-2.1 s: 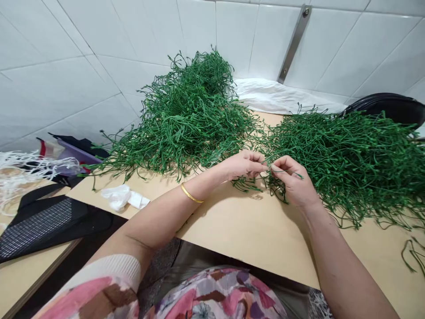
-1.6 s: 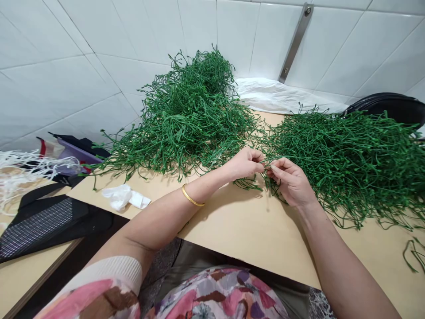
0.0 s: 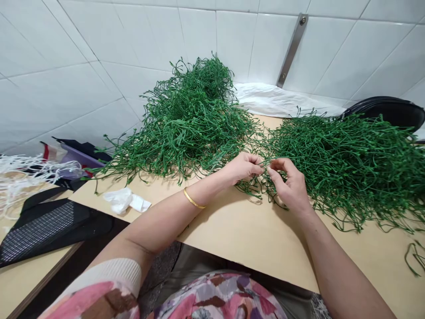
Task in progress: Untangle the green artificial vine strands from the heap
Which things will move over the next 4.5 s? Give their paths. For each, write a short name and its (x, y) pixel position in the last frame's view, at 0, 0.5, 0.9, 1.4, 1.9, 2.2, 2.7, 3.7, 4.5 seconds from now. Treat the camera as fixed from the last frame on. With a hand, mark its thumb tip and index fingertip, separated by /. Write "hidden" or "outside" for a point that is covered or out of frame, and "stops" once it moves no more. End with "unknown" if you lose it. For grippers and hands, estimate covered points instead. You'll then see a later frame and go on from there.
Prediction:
small tangled bunch of green artificial vine strands: (264, 180) (264, 180) (264, 180) (264, 180) (263, 180) (264, 180) (264, 181) (264, 180) (254, 175)
left hand: (267, 173)/(260, 171) (267, 172)/(261, 170) (263, 174)/(263, 172) (264, 176)/(262, 173) (262, 173)/(261, 171) (267, 174)/(265, 171) (265, 175)/(267, 172) (268, 174)/(267, 176) (263, 154)/(261, 159)
right hand: (269, 170)/(270, 166) (267, 171)/(270, 168) (269, 174)/(269, 170) (267, 174)/(269, 171) (264, 176)/(265, 169) (269, 173)/(269, 169) (268, 174)/(268, 169) (271, 173)/(266, 175) (300, 157)/(294, 160)

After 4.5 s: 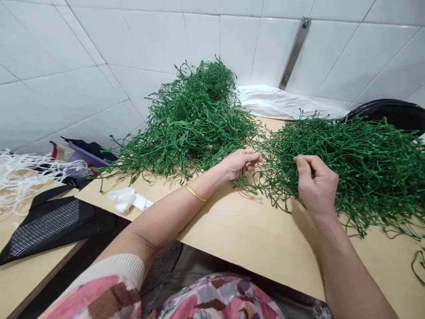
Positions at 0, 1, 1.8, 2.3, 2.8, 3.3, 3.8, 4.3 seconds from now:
small tangled bunch of green artificial vine strands: (255, 176) (264, 181) stops
left hand: (265, 156)/(262, 160) (275, 171)/(262, 171) (271, 169)/(266, 169) (273, 171)/(270, 170) (274, 174)/(261, 173) (275, 179)/(266, 177) (267, 168)/(264, 165) (273, 164)/(267, 171)
right hand: (301, 160)/(296, 162) (277, 171)/(271, 174) (277, 169)/(274, 177) (277, 170)/(273, 171) (273, 171)/(266, 170) (277, 168)/(282, 184) (280, 169)/(275, 165) (269, 168)/(266, 172)

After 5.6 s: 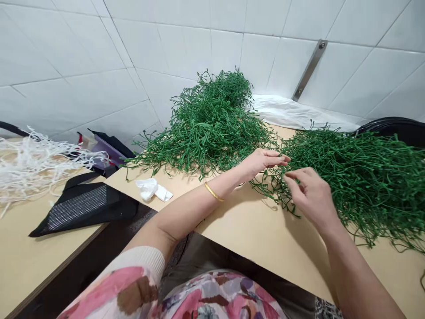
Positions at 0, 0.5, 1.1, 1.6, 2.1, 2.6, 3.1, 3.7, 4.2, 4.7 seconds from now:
small tangled bunch of green artificial vine strands: (276, 183) (269, 190) (256, 179) (291, 193) (351, 184) (285, 192) (282, 174) (281, 177) (284, 176) (286, 179)
left hand: (289, 160)/(292, 162) (262, 174)/(266, 173) (253, 192)/(256, 185) (249, 162)/(247, 166) (226, 143)/(231, 154) (284, 170)/(278, 171) (282, 150)/(280, 152) (271, 170)/(277, 160) (275, 156)/(272, 157) (277, 174)/(286, 168)
right hand: (285, 179)/(282, 177) (270, 178)/(268, 185) (258, 187)/(257, 185) (288, 175)/(282, 184) (364, 176)/(344, 184) (280, 176)/(271, 178) (289, 164)/(281, 166) (284, 174)/(279, 165) (289, 173)/(292, 149) (286, 174)/(291, 151)

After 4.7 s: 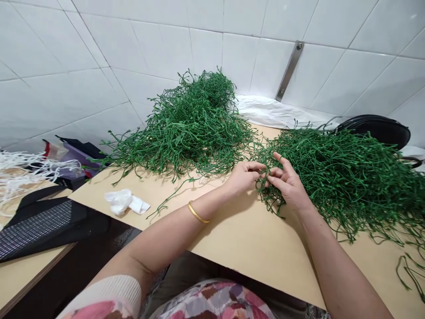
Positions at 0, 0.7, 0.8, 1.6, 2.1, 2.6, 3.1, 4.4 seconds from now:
left hand: (260, 177)/(269, 170) (265, 163)/(257, 171) (269, 170)/(259, 175) (268, 174)/(264, 174) (259, 164)/(257, 164) (256, 153)/(254, 163) (261, 172)/(266, 172) (274, 180)/(261, 180)
right hand: (268, 177)/(273, 153) (273, 171)/(269, 170) (273, 171)/(269, 170) (279, 165)/(277, 165) (281, 164)/(280, 164) (280, 163)/(281, 165) (279, 165)/(277, 166) (273, 166)/(269, 177)

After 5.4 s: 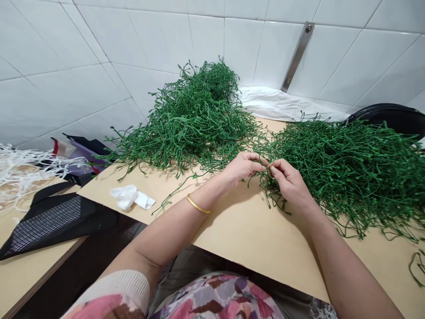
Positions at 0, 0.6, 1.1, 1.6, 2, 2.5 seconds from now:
left hand: (268, 170)/(268, 166) (274, 167)/(266, 166) (273, 163)/(270, 166) (271, 156)/(265, 160) (272, 160)/(263, 163) (273, 164)/(265, 170)
right hand: (271, 170)/(269, 173) (273, 164)/(277, 174) (275, 163)/(276, 172) (307, 147)/(305, 164) (291, 160)/(294, 163) (266, 173)/(266, 168)

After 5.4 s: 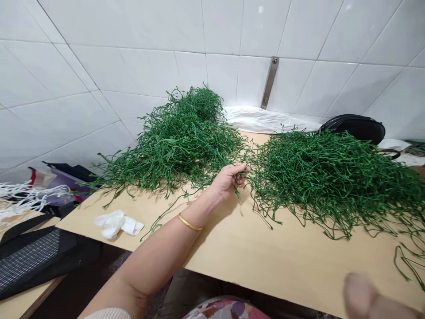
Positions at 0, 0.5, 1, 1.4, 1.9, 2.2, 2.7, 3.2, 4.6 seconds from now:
small tangled bunch of green artificial vine strands: (251, 184) (251, 185) (255, 188) (258, 191) (256, 190) (252, 189) (256, 191) (257, 195) (257, 196)
left hand: (249, 165)/(248, 172) (248, 164)/(248, 171) (244, 170)/(249, 167) (250, 183)/(253, 172) (252, 176)/(247, 177) (250, 172)/(242, 173) (253, 177)/(249, 174) (254, 184)/(253, 181) (256, 183)/(254, 181)

